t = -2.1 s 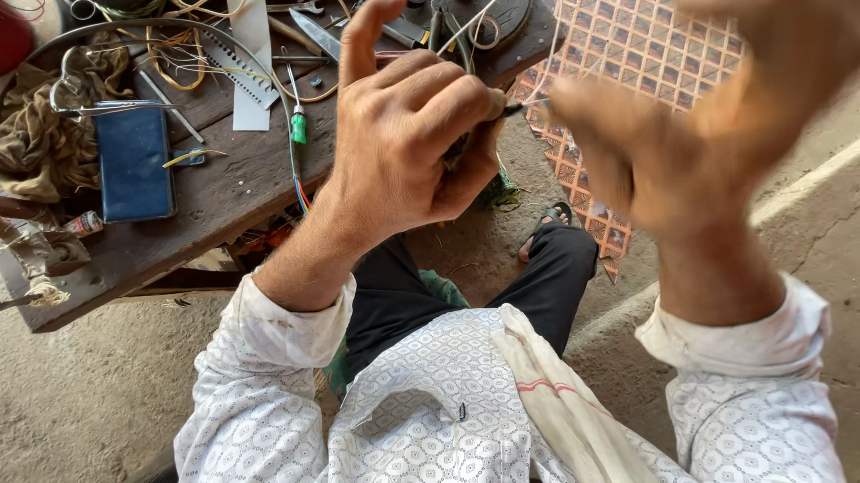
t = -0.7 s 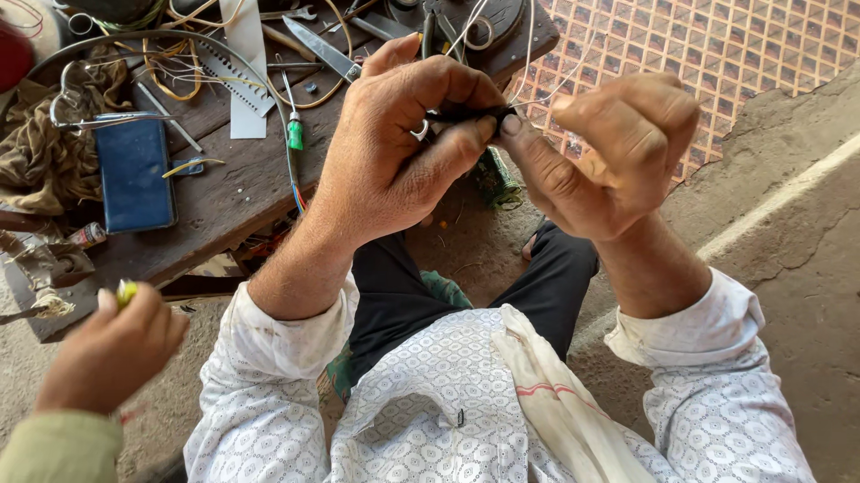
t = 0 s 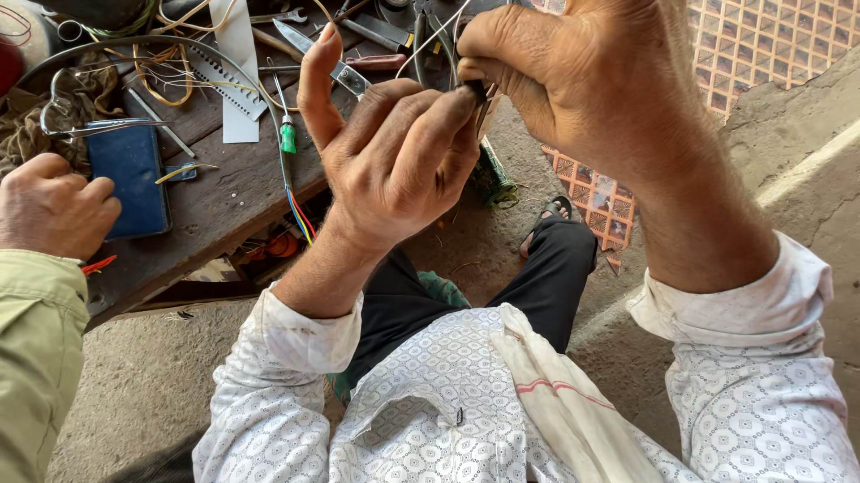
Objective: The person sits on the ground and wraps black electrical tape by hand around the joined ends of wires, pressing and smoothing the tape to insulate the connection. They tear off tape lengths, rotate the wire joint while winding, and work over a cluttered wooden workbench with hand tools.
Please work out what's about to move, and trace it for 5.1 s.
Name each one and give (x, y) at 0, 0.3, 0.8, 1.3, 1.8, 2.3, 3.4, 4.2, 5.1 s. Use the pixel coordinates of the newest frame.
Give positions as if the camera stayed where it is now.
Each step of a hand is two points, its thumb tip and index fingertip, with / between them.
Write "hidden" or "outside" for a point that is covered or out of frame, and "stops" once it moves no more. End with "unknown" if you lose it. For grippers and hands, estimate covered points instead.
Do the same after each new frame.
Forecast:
white wires with black taped joint: (476, 90) (493, 92) (496, 108) (514, 108) (513, 91) (508, 101) (493, 97) (499, 81) (485, 87)
left hand: (451, 102)/(472, 80) (474, 99)/(483, 85) (488, 125)/(487, 97) (497, 112)/(518, 90) (509, 120)/(507, 83) (501, 109)/(503, 86) (490, 102)/(477, 73) (491, 98)/(492, 77) (487, 110)/(483, 73)
right hand: (492, 82)/(489, 55) (539, 27)/(525, 7) (532, 83)/(529, 94) (514, 125)/(525, 122) (537, 58)/(539, 68) (534, 73)/(524, 48) (526, 85)/(519, 62) (537, 74)/(520, 60) (581, 33)/(581, 17)

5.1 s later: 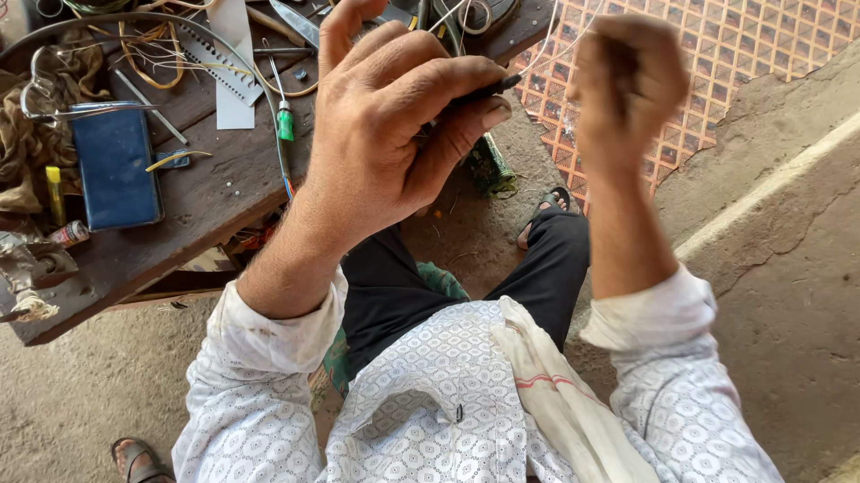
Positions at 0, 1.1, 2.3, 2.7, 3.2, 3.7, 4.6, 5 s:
white wires with black taped joint: (494, 89) (468, 107) (515, 100) (523, 89) (530, 79) (532, 72) (525, 76) (526, 82)
roll of black electrical tape: (474, 16) (521, 152) (526, 126) (522, 120) (533, 128) (516, 97) (530, 103) (560, 122)
left hand: (497, 113)/(494, 75) (503, 169)/(500, 122) (502, 125)/(505, 82) (499, 117)/(514, 87) (499, 98)/(522, 36) (477, 96)/(489, 67) (509, 112)/(493, 107) (508, 84)/(501, 60)
right hand: (592, 30)/(592, 13) (512, 188)/(520, 159) (533, 159)/(525, 128) (550, 116)/(513, 66) (553, 95)/(532, 68) (567, 126)/(538, 44) (561, 79)/(515, 55) (582, 78)/(539, 77)

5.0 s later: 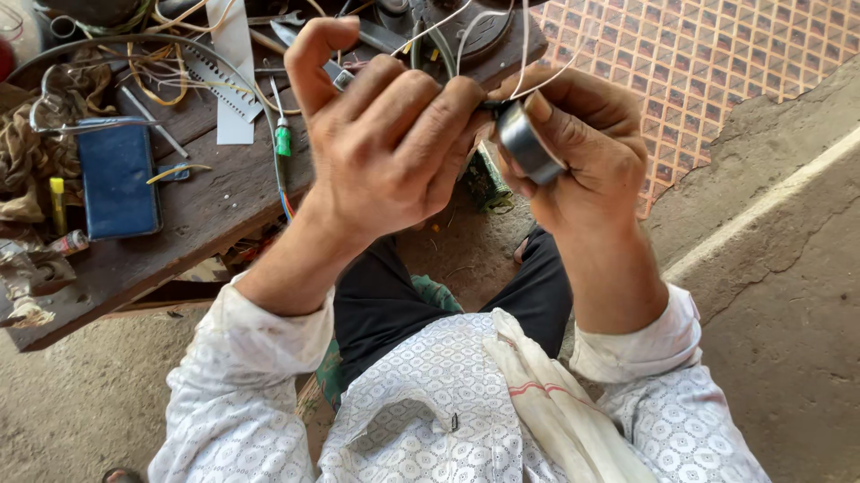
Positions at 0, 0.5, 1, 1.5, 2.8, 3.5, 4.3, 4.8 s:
white wires with black taped joint: (497, 103) (527, 69) (519, 89) (483, 108) (460, 117) (429, 91) (470, 113) (469, 119)
roll of black electrical tape: (532, 142) (484, 68) (498, 133) (464, 57) (511, 130) (486, 107) (501, 56) (497, 114)
left hand: (478, 106)/(471, 82) (476, 131)/(480, 112) (454, 123)/(463, 105) (473, 132)/(450, 100) (497, 116)/(494, 73) (454, 104)/(477, 116) (481, 133)/(476, 115) (496, 111)/(498, 57)
right hand: (551, 100)/(511, 99) (524, 96)/(522, 95) (535, 148)/(504, 123) (505, 83)/(527, 60) (538, 79)/(520, 86) (499, 100)/(517, 70) (535, 98)/(570, 82) (534, 110)/(532, 94)

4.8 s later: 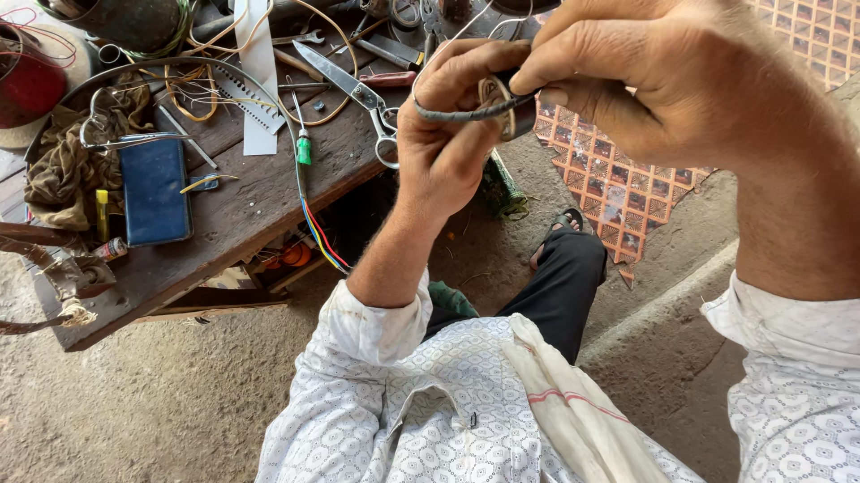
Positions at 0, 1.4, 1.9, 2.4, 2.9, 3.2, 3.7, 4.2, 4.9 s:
white wires with black taped joint: (481, 113) (487, 92) (489, 98) (478, 105) (477, 109) (498, 99) (488, 102) (498, 103) (462, 110)
roll of black electrical tape: (508, 107) (536, 24) (533, 29) (525, 104) (521, 145) (479, 129) (526, 35) (539, 118) (504, 118)
left hand: (507, 104)/(508, 53) (525, 138)/(484, 42) (509, 92)/(527, 73) (518, 105)/(499, 31) (522, 129)/(535, 109) (479, 130)/(506, 159) (524, 155)/(470, 41) (530, 106)/(523, 71) (495, 115)/(524, 138)
right hand: (543, 100)/(541, 84) (553, 73)/(597, 53) (545, 80)/(590, 63) (536, 88)/(548, 57) (538, 90)/(529, 84) (532, 107)/(524, 88) (529, 76)/(574, 65) (558, 102)/(547, 76) (542, 111)/(538, 84)

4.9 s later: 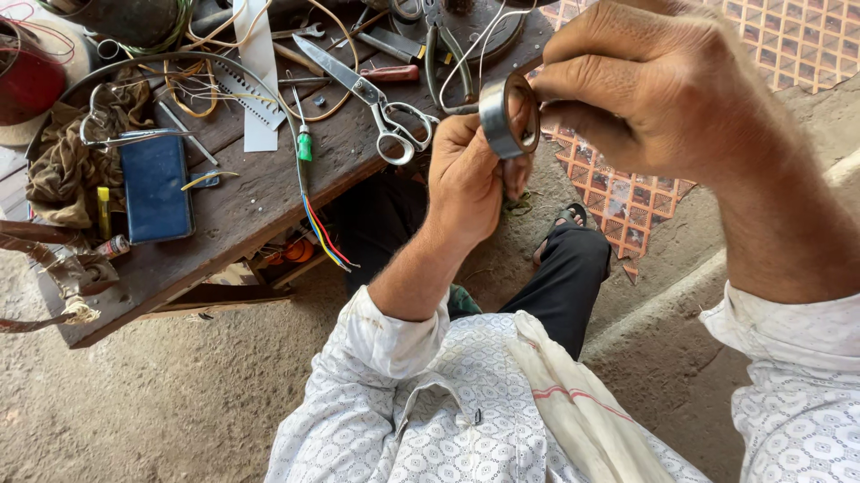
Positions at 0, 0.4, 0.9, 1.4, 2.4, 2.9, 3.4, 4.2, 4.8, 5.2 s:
white wires with black taped joint: (468, 109) (489, 97) (511, 108) (498, 120) (514, 119) (481, 110) (492, 118) (511, 121) (489, 101) (514, 128)
roll of black electrical tape: (509, 117) (533, 38) (543, 111) (521, 156) (545, 145) (511, 143) (534, 64) (537, 157) (522, 65) (512, 136)
left hand: (501, 113)/(530, 137) (527, 149)/(471, 42) (528, 137)/(535, 73) (525, 144)/(546, 154) (531, 125)/(535, 90) (505, 130)/(528, 137) (507, 130)/(506, 127) (525, 147)/(531, 133) (489, 110)/(487, 89) (512, 133)/(513, 93)
right hand: (549, 110)/(545, 83) (538, 87)/(573, 62) (573, 113)/(565, 77) (561, 104)/(551, 93) (565, 118)/(557, 96) (548, 140)/(549, 96) (535, 115)/(574, 94) (554, 112)/(542, 104) (523, 110)/(544, 86) (550, 127)/(555, 104)

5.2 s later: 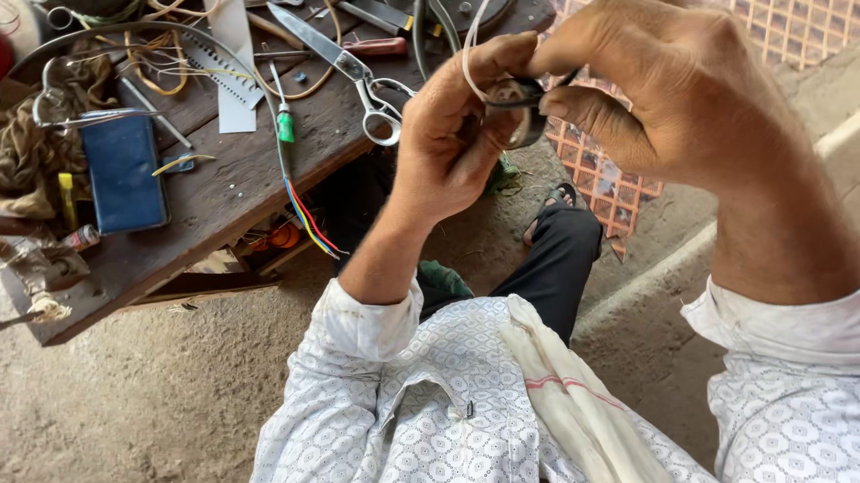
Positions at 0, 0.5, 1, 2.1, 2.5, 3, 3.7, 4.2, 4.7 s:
white wires with black taped joint: (517, 103) (498, 111) (488, 97) (552, 102) (529, 108) (517, 122) (520, 111) (530, 119) (523, 123)
roll of black electrical tape: (515, 113) (502, 150) (520, 47) (524, 98) (529, 73) (522, 160) (540, 63) (524, 118) (522, 162)
left hand: (514, 110)/(516, 64) (512, 134)/(522, 118) (487, 94)/(478, 79) (509, 99)/(504, 98) (525, 95)/(518, 65) (519, 140)/(526, 113) (511, 68)/(518, 62) (526, 116)/(527, 49) (516, 142)/(527, 115)
right hand: (557, 102)/(563, 77) (536, 112)/(534, 87) (512, 108)/(561, 72) (540, 126)/(561, 79) (555, 97)/(584, 73) (541, 138)/(536, 103) (527, 126)/(572, 86) (548, 104)/(572, 68) (547, 140)/(546, 108)

